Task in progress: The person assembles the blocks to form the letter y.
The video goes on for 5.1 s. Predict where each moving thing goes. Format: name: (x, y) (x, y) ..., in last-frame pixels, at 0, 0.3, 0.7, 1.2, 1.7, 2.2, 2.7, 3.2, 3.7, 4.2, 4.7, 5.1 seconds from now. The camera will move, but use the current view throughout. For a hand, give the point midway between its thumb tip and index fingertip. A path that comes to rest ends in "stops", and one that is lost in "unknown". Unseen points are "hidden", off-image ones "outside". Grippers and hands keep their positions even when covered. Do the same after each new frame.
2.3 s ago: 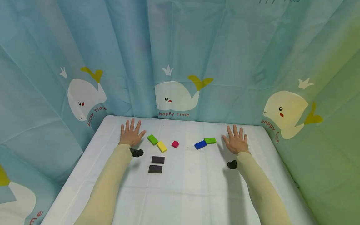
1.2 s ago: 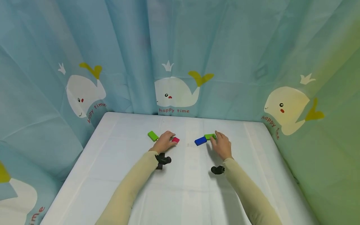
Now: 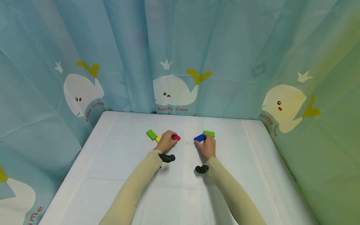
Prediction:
red square block: (177, 137) (180, 138) (187, 141) (193, 144) stops
blue rectangular block: (200, 138) (202, 137) (205, 137) (209, 138) (207, 139) (205, 137) (203, 139) stops
left hand: (184, 138) (188, 138) (195, 140) (201, 144) (202, 144) stops
right hand: (207, 138) (210, 137) (213, 137) (217, 138) (215, 139) (213, 138) (210, 138) (209, 138) (209, 138) (209, 138) (216, 132) (221, 131)

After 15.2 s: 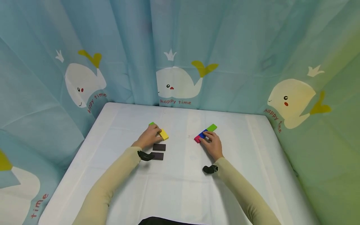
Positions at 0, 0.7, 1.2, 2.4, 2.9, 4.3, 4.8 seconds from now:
yellow rectangular block: (164, 134) (163, 131) (163, 130) (187, 131) (192, 133) stops
left hand: (169, 136) (171, 132) (171, 132) (194, 129) (199, 132) (199, 132) (187, 123)

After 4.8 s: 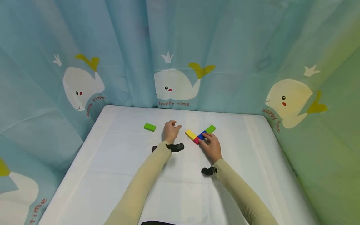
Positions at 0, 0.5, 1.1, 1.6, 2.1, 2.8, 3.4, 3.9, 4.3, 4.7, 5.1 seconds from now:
green rectangular block: (150, 127) (153, 128) (153, 127) (154, 126) (159, 126) (180, 126) (183, 127) stops
left hand: (185, 124) (156, 120) (158, 124) (163, 126) (167, 126) (186, 124) (188, 126) (188, 126) (189, 126) (189, 126) (181, 126)

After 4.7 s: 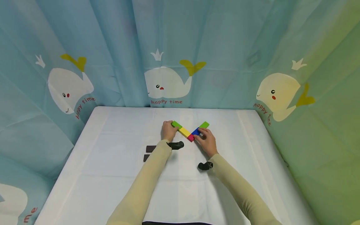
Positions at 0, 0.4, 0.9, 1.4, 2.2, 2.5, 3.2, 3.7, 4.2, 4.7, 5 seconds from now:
dark brown rectangular block: (154, 150) (154, 150) (154, 150) (157, 145) (162, 146) (164, 146) (183, 145) (186, 144) stops
left hand: (182, 124) (174, 124) (157, 142) (160, 143) (169, 145) (171, 146) (189, 144) (192, 144) stops

